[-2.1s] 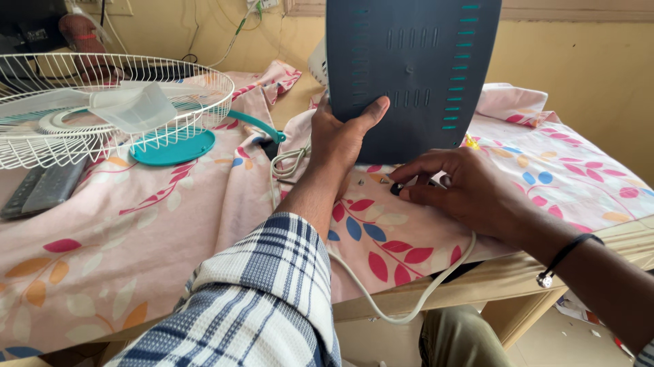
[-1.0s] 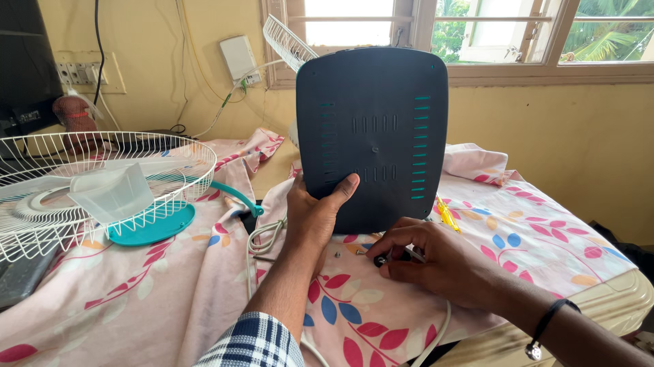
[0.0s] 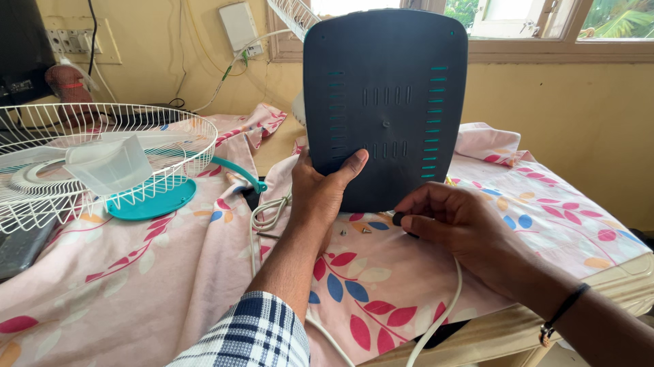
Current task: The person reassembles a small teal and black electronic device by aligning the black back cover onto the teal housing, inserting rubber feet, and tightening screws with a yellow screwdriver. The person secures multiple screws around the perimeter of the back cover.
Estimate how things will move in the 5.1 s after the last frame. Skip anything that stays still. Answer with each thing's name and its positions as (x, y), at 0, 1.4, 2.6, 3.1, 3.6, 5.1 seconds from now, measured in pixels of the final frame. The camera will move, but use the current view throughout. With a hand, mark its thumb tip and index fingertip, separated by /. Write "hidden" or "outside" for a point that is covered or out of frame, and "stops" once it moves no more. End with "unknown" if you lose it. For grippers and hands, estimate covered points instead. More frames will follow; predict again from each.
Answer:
black rubber foot with screw: (399, 218) (432, 190) (425, 122) (416, 129) (417, 134) (379, 29)
left hand: (368, 154)/(348, 139) (361, 143)/(282, 93) (368, 73)/(304, 0) (362, 58)/(336, 24) (365, 55)/(329, 26) (391, 62)/(363, 55)
right hand: (408, 223)/(400, 219) (439, 190)/(428, 190) (428, 125)/(424, 120) (421, 136)/(416, 127) (423, 142)/(417, 131) (381, 38)/(381, 29)

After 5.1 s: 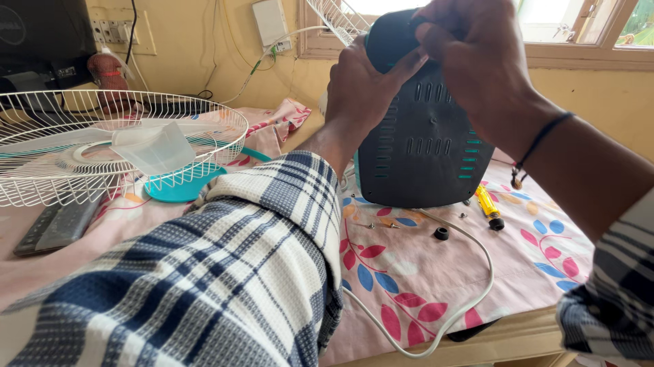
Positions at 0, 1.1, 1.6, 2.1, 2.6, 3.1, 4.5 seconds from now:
black rubber foot with screw: (418, 24) (397, 31) (394, 29) (392, 28) (389, 26) (376, 27) (373, 34)
yellow screwdriver: (486, 202) (486, 202) (486, 202) (486, 202) (486, 202) (486, 202) (588, 50)
left hand: (427, 57)/(397, 50) (428, 59)/(392, 49) (430, 57)/(392, 45) (409, 49)/(378, 35) (387, 40)/(375, 35) (375, 36)/(362, 31) (376, 37)/(363, 43)
right hand: (419, 33)/(419, 24) (400, 36)/(413, 27) (404, 31)/(411, 31) (399, 25)/(409, 29) (396, 29)/(403, 37) (449, 70)/(446, 73) (574, 88)/(572, 66)

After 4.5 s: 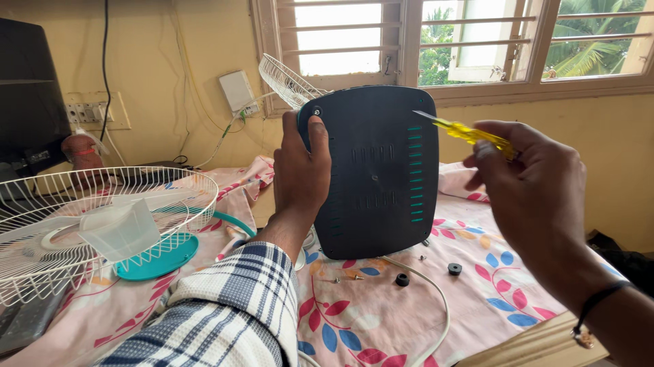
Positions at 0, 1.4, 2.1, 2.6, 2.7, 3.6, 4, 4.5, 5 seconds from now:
yellow screwdriver: (472, 136) (365, 138) (362, 138) (358, 139) (357, 139) (352, 133) (353, 128) (345, 128) (346, 133)
right hand: (484, 149)/(481, 130) (386, 139)/(381, 124) (384, 137)/(379, 126) (379, 137)/(374, 134) (374, 136)/(371, 130) (353, 120)/(365, 120) (358, 107)/(370, 91) (349, 112)/(366, 115) (348, 120)/(361, 115)

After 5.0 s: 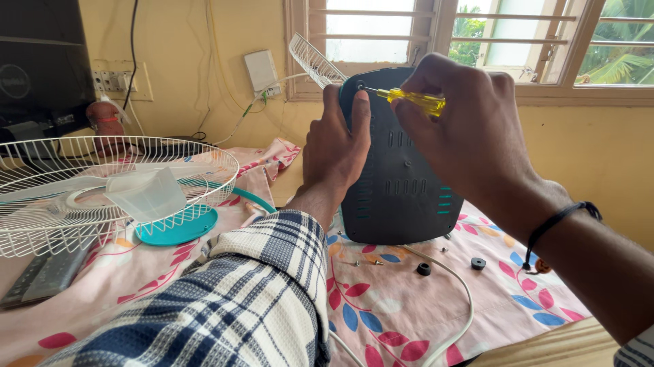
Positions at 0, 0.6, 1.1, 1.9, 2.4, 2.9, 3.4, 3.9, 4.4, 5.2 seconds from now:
yellow screwdriver: (409, 99) (387, 101) (391, 100) (410, 97) (400, 102) (407, 103) (391, 99) (408, 107) (385, 97) (406, 92)
right hand: (394, 94)/(407, 91) (390, 108)/(404, 113) (392, 98)/(399, 100) (408, 101)/(410, 95) (403, 96)/(406, 86) (398, 107)/(408, 103) (396, 88)/(398, 78) (399, 111)/(398, 96) (402, 94)/(395, 103) (401, 93)/(401, 89)

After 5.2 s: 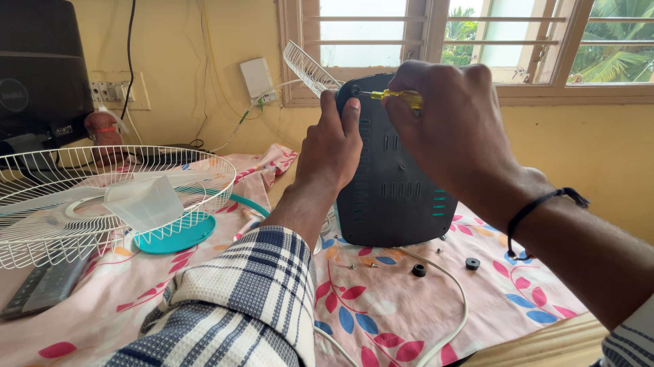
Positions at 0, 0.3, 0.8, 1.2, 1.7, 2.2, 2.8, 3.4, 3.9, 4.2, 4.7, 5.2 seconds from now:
yellow screwdriver: (396, 97) (381, 97) (384, 100) (397, 103) (378, 103) (386, 118) (386, 108) (377, 103) (383, 119) (394, 106) (376, 105) (377, 106)
left hand: (355, 104)/(336, 96) (351, 104)/(332, 95) (347, 106)/(333, 101) (353, 105)/(332, 96) (352, 104)/(335, 101) (354, 103)/(334, 94) (354, 103)/(335, 96) (355, 102)/(334, 94) (359, 101)/(339, 91) (359, 102)/(344, 83) (361, 103)/(347, 88) (358, 102)/(345, 89)
right hand: (391, 98)/(392, 94) (385, 91)/(392, 94) (387, 106)/(395, 103) (388, 101)/(389, 90) (397, 90)/(399, 82) (395, 89)/(395, 103) (389, 102)/(389, 102) (390, 92)/(397, 100) (382, 91)/(391, 98) (387, 95)/(383, 89) (387, 106)/(384, 90) (380, 95)/(382, 106)

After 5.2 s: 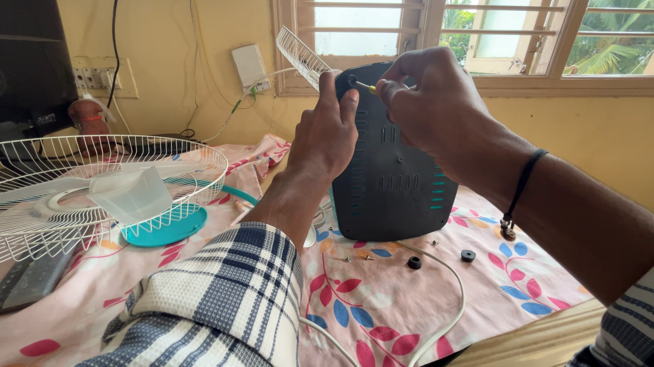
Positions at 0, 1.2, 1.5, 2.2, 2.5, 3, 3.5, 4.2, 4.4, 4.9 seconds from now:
table fan with black and teal base: (398, 156) (395, 161) (394, 164) (395, 163) (385, 162) (393, 166) stops
black rubber foot with screw: (350, 81) (339, 94) stops
yellow screwdriver: (375, 90) (516, 235) (501, 245) (497, 252) (518, 263) stops
black rubber foot: (414, 263) (414, 263) (414, 263) (414, 263) (414, 263) (416, 264) (417, 240) (426, 150) (426, 134) (419, 137)
small brass screw: (368, 258) (368, 258) (368, 258) (368, 258) (368, 258) (368, 258) (378, 207) (395, 122) (407, 107) (413, 121)
left hand: (353, 92)/(341, 79) (369, 128)/(319, 110) (369, 143)/(337, 144) (357, 165)/(337, 174) (346, 164)/(328, 176) (298, 168)/(290, 170) (362, 261)/(362, 252) (392, 122)/(392, 124) (403, 108)/(398, 95) (418, 118)/(418, 108)
right hand: (377, 84)/(378, 95) (495, 214)/(497, 217) (477, 224)/(494, 214) (469, 236)/(474, 234) (450, 242)/(447, 237) (413, 269)/(410, 256) (419, 245)/(420, 238) (425, 161)/(431, 142) (420, 142)/(430, 127) (436, 136)/(425, 133)

